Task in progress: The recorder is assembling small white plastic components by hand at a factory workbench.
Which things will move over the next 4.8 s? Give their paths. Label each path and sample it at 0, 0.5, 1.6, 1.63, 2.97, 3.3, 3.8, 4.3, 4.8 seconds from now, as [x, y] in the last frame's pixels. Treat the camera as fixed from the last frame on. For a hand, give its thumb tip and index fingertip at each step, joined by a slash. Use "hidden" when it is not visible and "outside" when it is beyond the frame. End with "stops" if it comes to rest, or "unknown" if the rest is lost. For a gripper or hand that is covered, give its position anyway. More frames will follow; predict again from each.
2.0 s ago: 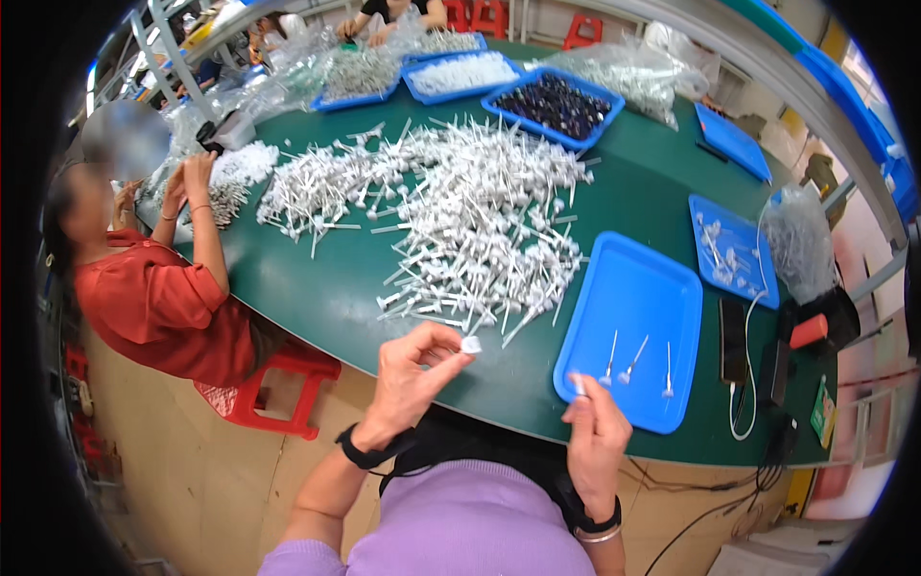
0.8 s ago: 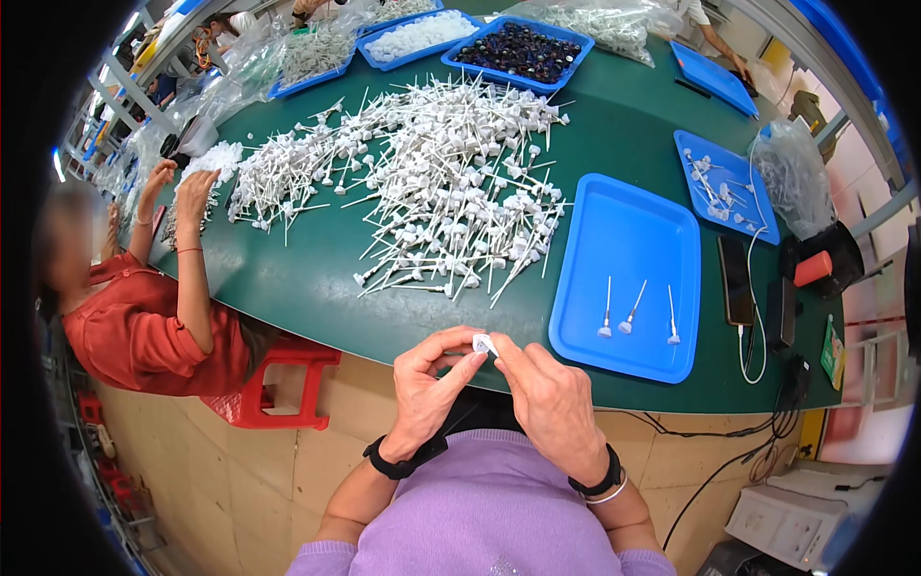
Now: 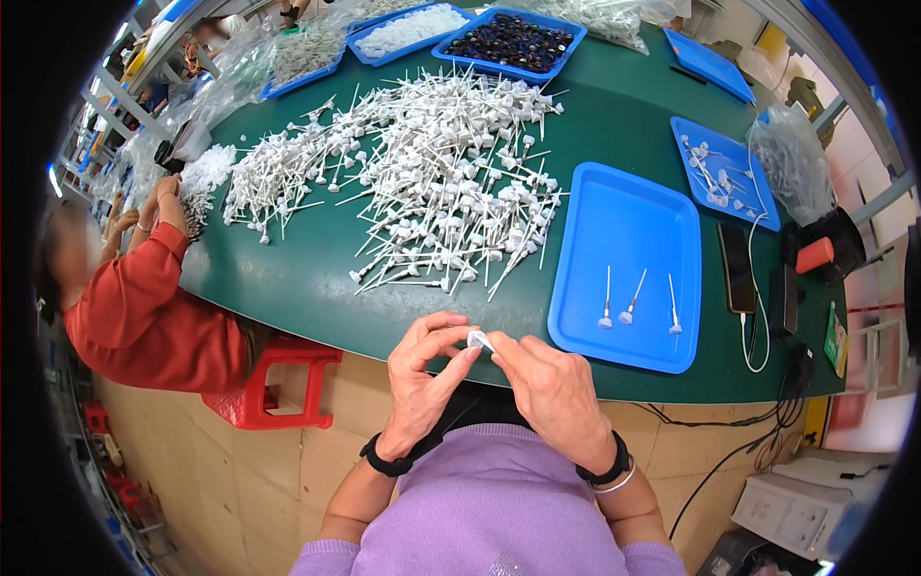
small white-tipped tweezers: [488, 347] [488, 345] [490, 345] [491, 344] [490, 335] [490, 337] [506, 339] [587, 336] [623, 329]
white plastic component with thin stem: [475, 338] [473, 336] [474, 331] [474, 331] [473, 323] [473, 324] [470, 323] [522, 327] [619, 266]
left hand: [471, 352]/[474, 331] [469, 352]/[471, 331] [469, 345]/[474, 323] [469, 345]/[474, 323] [472, 333]/[472, 313] [473, 335]/[475, 315] [471, 329]/[472, 315] [518, 335]/[523, 322] [430, 292]/[431, 285]
right hand: [497, 358]/[494, 338] [497, 358]/[494, 338] [495, 352]/[486, 351] [495, 351]/[485, 349] [497, 349]/[495, 330] [496, 342]/[483, 343] [513, 345]/[501, 343] [587, 345]/[574, 331] [621, 342]/[613, 324]

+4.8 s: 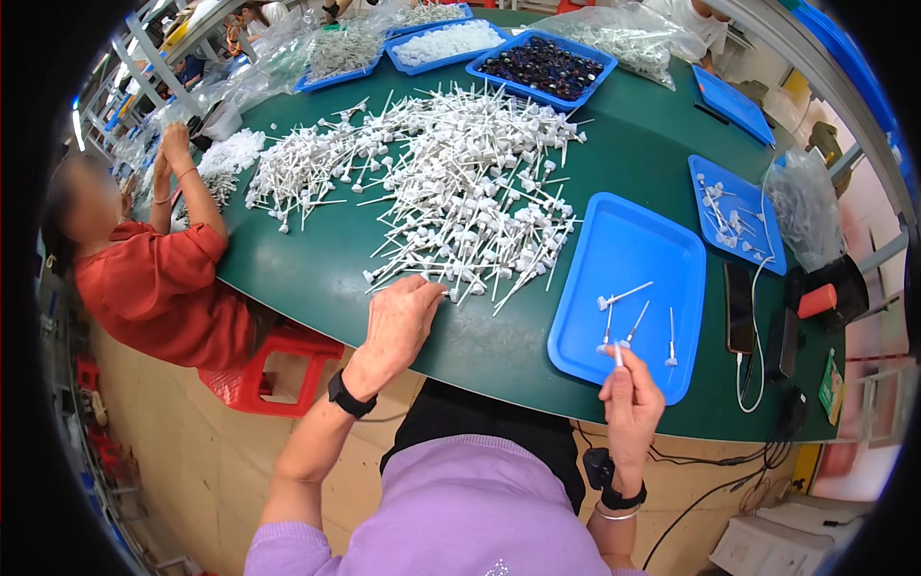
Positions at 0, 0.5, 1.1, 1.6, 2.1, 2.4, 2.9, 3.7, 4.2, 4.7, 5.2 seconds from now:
small white-tipped tweezers: [619, 356] [505, 363] [497, 364] [502, 363] [497, 364] [496, 363] [497, 367] [499, 361] [499, 357] [524, 351] [512, 352]
white plastic component with thin stem: hidden [475, 344] [485, 356] [486, 355] [486, 355] [485, 353] [486, 348] [489, 345] [488, 339] [493, 336] [496, 337]
left hand: [437, 301]/[439, 294] [468, 352]/[463, 341] [482, 367]/[483, 348] [483, 367]/[482, 345] [483, 370]/[483, 350] [483, 369]/[483, 347] [480, 363]/[484, 345] [483, 358]/[485, 337] [481, 349]/[485, 330] [490, 340]/[495, 325] [496, 351]/[495, 327]
right hand: [615, 368]/[609, 350] [514, 376]/[512, 352] [512, 382]/[502, 353] [510, 381]/[508, 352] [507, 379]/[503, 357] [506, 380]/[504, 358] [503, 372]/[494, 368] [505, 371]/[506, 359] [507, 368]/[505, 358] [527, 365]/[530, 346] [513, 368]/[519, 347]

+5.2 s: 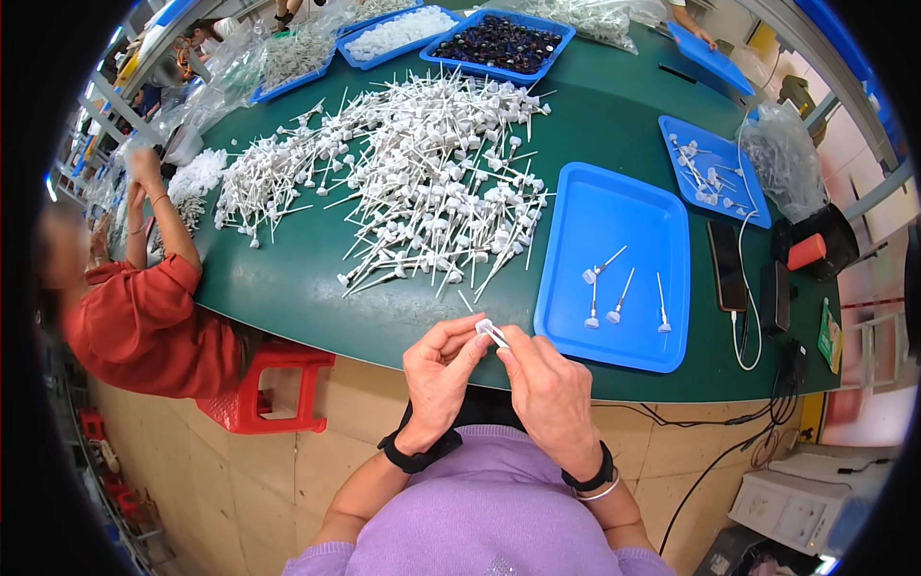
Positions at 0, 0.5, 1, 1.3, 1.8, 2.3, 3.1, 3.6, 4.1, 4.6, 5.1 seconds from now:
small white-tipped tweezers: [499, 338] [495, 336] [497, 339] [499, 340] [497, 337] [532, 335] [505, 332] [618, 316] [634, 306] [629, 290] [493, 362]
white plastic component with thin stem: [481, 324] [479, 324] [479, 325] [480, 326] [480, 324] [477, 318] [484, 323] [550, 300] [644, 256] stops
left hand: [483, 339]/[479, 314] [482, 339]/[478, 316] [478, 338]/[480, 318] [479, 335]/[482, 318] [478, 336]/[481, 320] [475, 322]/[477, 309] [479, 329]/[483, 318] [544, 323]/[550, 316] [469, 285]/[471, 278] [395, 282]/[392, 276] [469, 363]/[469, 346]
right hand: [502, 355]/[506, 332] [502, 351]/[506, 337] [505, 351]/[503, 334] [507, 347]/[497, 335] [504, 346]/[489, 348] [537, 346]/[528, 332] [513, 346]/[512, 327] [621, 332]/[620, 316] [637, 320]/[635, 305] [631, 301]/[624, 288] [491, 368]/[489, 340]

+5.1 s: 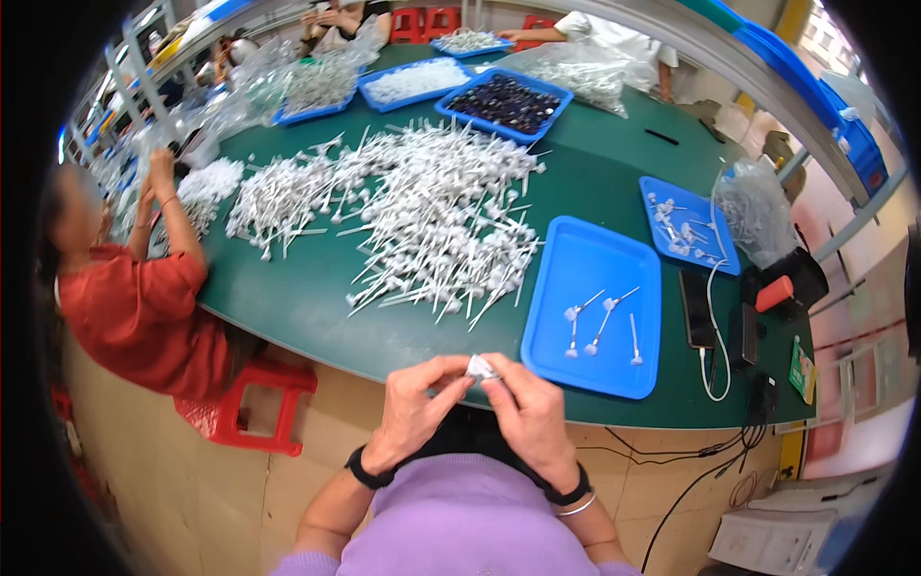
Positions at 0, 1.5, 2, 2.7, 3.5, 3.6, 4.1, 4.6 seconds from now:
small white-tipped tweezers: [489, 376] [492, 359] [486, 358] [486, 362] [486, 361] [483, 360] [483, 353] [483, 352]
white plastic component with thin stem: [476, 366] [476, 354] [475, 355] [471, 356] [467, 352] [468, 351] [467, 343] [467, 343]
left hand: [466, 379]/[467, 364] [474, 365]/[479, 345] [471, 368]/[475, 347] [469, 368]/[474, 346] [463, 355]/[469, 342] [465, 354]/[470, 340] stops

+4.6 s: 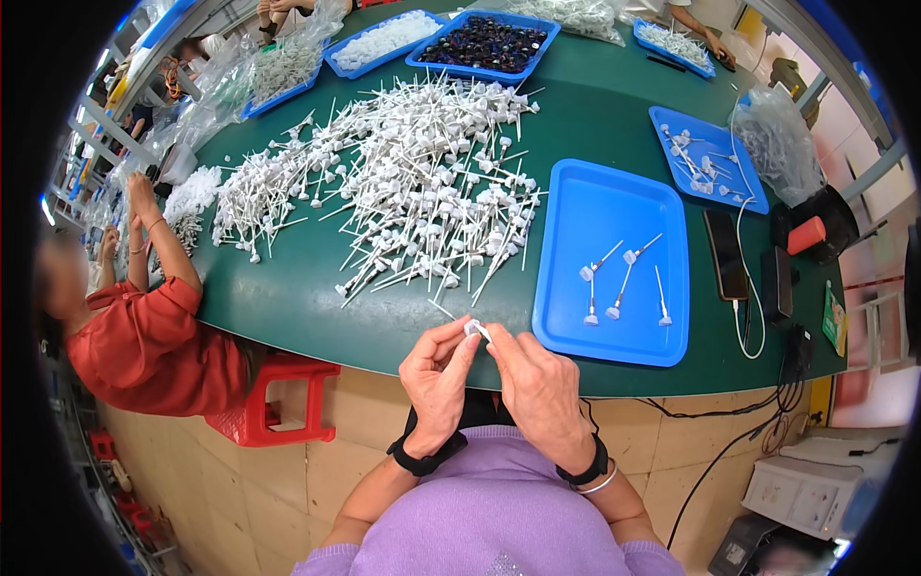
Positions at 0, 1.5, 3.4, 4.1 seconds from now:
small white-tipped tweezers: [485, 334] [516, 341] [568, 331] [493, 341]
white plastic component with thin stem: [468, 324] [471, 329] [601, 269] [601, 269]
left hand: [473, 340]/[466, 317] [474, 332]/[476, 318] [476, 258]/[466, 256] [477, 346]/[475, 319]
right hand: [495, 351]/[491, 328] [522, 349]/[512, 338] [572, 342]/[568, 323] [501, 356]/[495, 328]

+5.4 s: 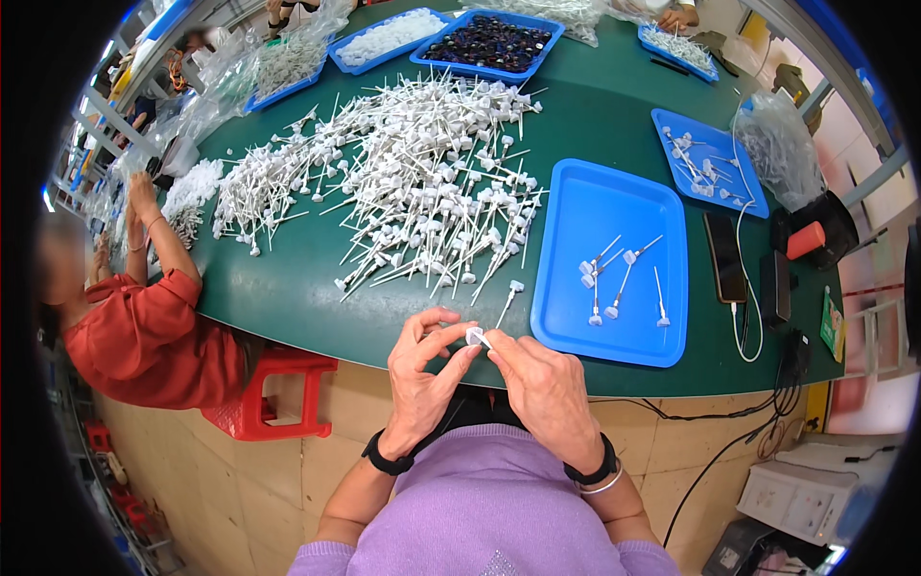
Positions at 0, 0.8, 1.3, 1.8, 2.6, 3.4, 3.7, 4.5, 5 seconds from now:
white plastic component with thin stem: [473, 336] [475, 336] [476, 337] [473, 335] [467, 328] [458, 323] [461, 323] [466, 328] [462, 320]

